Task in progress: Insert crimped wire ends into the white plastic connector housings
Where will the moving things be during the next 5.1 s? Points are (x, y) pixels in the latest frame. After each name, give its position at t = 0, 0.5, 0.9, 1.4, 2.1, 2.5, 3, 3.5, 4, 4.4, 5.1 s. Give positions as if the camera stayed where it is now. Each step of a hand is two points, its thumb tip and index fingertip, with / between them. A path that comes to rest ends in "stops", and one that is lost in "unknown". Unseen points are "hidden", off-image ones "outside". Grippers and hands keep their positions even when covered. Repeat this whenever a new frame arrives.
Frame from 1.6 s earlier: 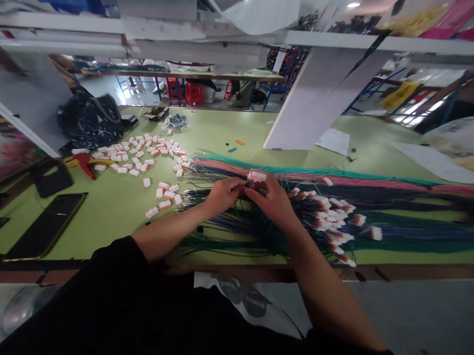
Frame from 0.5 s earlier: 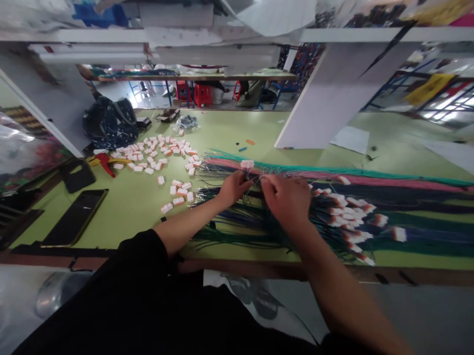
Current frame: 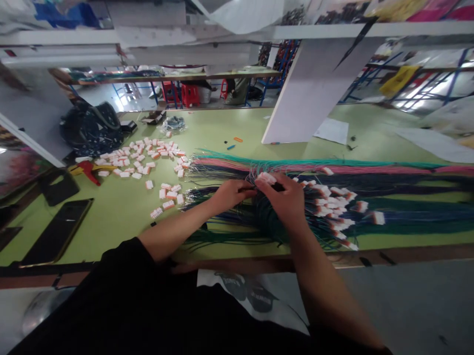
black tape roll: (278, 185) (344, 201) (364, 197) (269, 164) (229, 154) (231, 159) stops
white connector with taped wire harness: (266, 178) (329, 198) hidden hidden hidden hidden hidden hidden hidden hidden hidden
white and orange connector housing: (156, 213) (156, 213) (156, 213) hidden hidden (165, 202) (167, 201) (175, 224) (180, 225) (183, 226) (188, 236)
green crimped wire: hidden hidden hidden hidden hidden hidden (204, 223) (198, 223) (198, 227) (197, 229) (196, 237)
left hand: (255, 192)/(255, 194) (290, 217)/(289, 191) (300, 225)/(295, 192) (200, 193)/(201, 173) (166, 206)/(166, 190) (161, 206)/(164, 204) (167, 208)/(174, 198) (177, 231)/(181, 218) (187, 233)/(186, 221) (186, 233)/(192, 216) (190, 238)/(201, 227)
right hand: (255, 180)/(255, 181) (324, 193)/(338, 201) (355, 195)/(350, 184) (268, 171)/(264, 158) (221, 157)/(223, 148) (201, 225)/(200, 229) (205, 223)/(204, 227) (204, 224)/(200, 225) (203, 225)/(201, 231) (203, 227)/(200, 234) (198, 238)/(196, 245)

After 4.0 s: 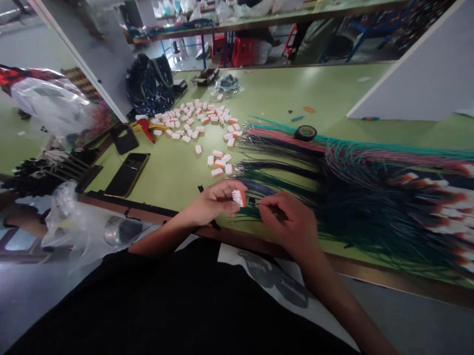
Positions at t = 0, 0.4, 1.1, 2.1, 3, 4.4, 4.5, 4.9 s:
white and orange connector housing: (238, 197) (240, 199) (242, 210) (243, 228) (243, 228) (240, 204) stops
green crimped wire: (254, 204) (252, 206) (248, 214) (259, 230) (259, 228) (252, 215) stops
green crimped wire: hidden hidden hidden hidden (316, 193) (255, 210) stops
left hand: (243, 207)/(242, 195) (242, 207)/(249, 192) (245, 213)/(254, 205) (244, 235)/(256, 226) (245, 236)/(256, 226) (244, 212)/(246, 198) stops
right hand: (262, 204)/(257, 209) (259, 205)/(253, 211) (250, 215)/(245, 221) (313, 202)/(309, 209) (326, 201)/(316, 195) (260, 209)/(254, 213) (263, 209)/(258, 216) (262, 209)/(260, 218)

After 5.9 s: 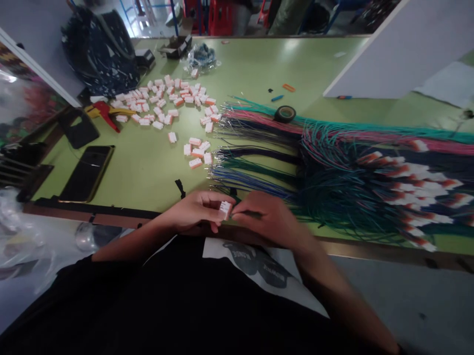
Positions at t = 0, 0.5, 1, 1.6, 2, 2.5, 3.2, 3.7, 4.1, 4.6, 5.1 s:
white and orange connector housing: (224, 209) (228, 214) (219, 195) (219, 194) (220, 193) (222, 196) (224, 198) (222, 195) (222, 191) (233, 176) (230, 177)
blue crimped wire: hidden (254, 177) (233, 186) (230, 197) (230, 196) (229, 199) (231, 201) (237, 199) (236, 194) (247, 181) (245, 182)
black crimped wire: hidden hidden hidden hidden hidden hidden hidden (267, 152) (267, 140) (259, 155) (236, 173)
left hand: (229, 218)/(235, 205) (229, 225)/(237, 211) (225, 202)/(222, 189) (225, 201)/(220, 189) (227, 200)/(222, 188) (229, 203)/(224, 193) (230, 205)/(226, 195) (228, 202)/(225, 190) (227, 199)/(225, 186) (236, 185)/(235, 172) (234, 183)/(234, 171)
right hand: (238, 207)/(234, 213) (260, 174)/(258, 177) (244, 186)/(240, 189) (237, 196)/(236, 202) (239, 196)/(236, 204) (233, 199)/(234, 207) (236, 201)/(233, 209) (270, 152)/(266, 154) (271, 146)/(265, 141) (270, 155)/(266, 160) (241, 173)/(235, 177)

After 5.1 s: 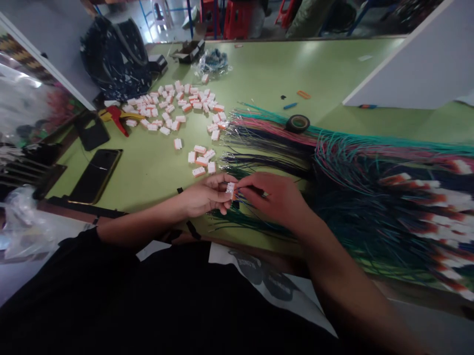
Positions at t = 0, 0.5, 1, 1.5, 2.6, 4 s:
gray crimped wire: hidden hidden hidden hidden (280, 145) (251, 176)
right hand: (242, 188)/(236, 191) (252, 193)/(252, 199) (252, 194)/(253, 200) (246, 197)/(246, 205) (286, 148)/(282, 150) (258, 177)/(252, 180)

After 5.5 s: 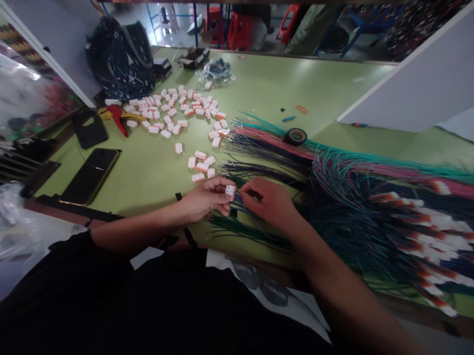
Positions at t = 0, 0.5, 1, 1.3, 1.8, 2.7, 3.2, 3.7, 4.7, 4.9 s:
gray crimped wire: hidden hidden (279, 148) (290, 147) (257, 183) (247, 191) (245, 191) hidden hidden hidden
pink crimped wire: hidden hidden hidden hidden hidden hidden hidden hidden (294, 148) (304, 146)
right hand: (242, 193)/(240, 198) (238, 195)/(237, 203) (282, 149)/(279, 154) (296, 146)/(292, 147) (264, 187)/(259, 182) (255, 192)/(252, 198) (249, 193)/(250, 201) (272, 167)/(264, 168) (300, 150)/(297, 153) (309, 146)/(304, 149)

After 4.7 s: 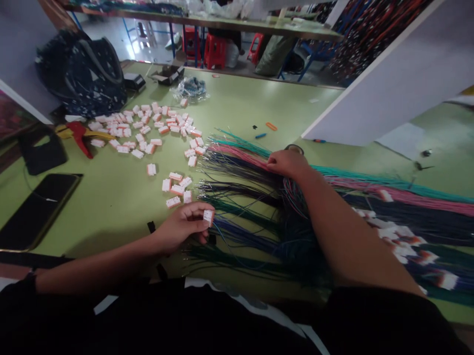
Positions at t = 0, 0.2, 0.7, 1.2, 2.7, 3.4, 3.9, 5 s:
pink crimped wire: (266, 163) (274, 161) (287, 152) (319, 152) (220, 208) (215, 211) stops
right hand: (271, 165)/(269, 168) (278, 161)/(274, 163) (288, 150)/(285, 157) (322, 138)/(312, 143) (223, 206)/(223, 216) (216, 209)/(215, 216) (220, 217)/(219, 220) (214, 211)/(214, 219)

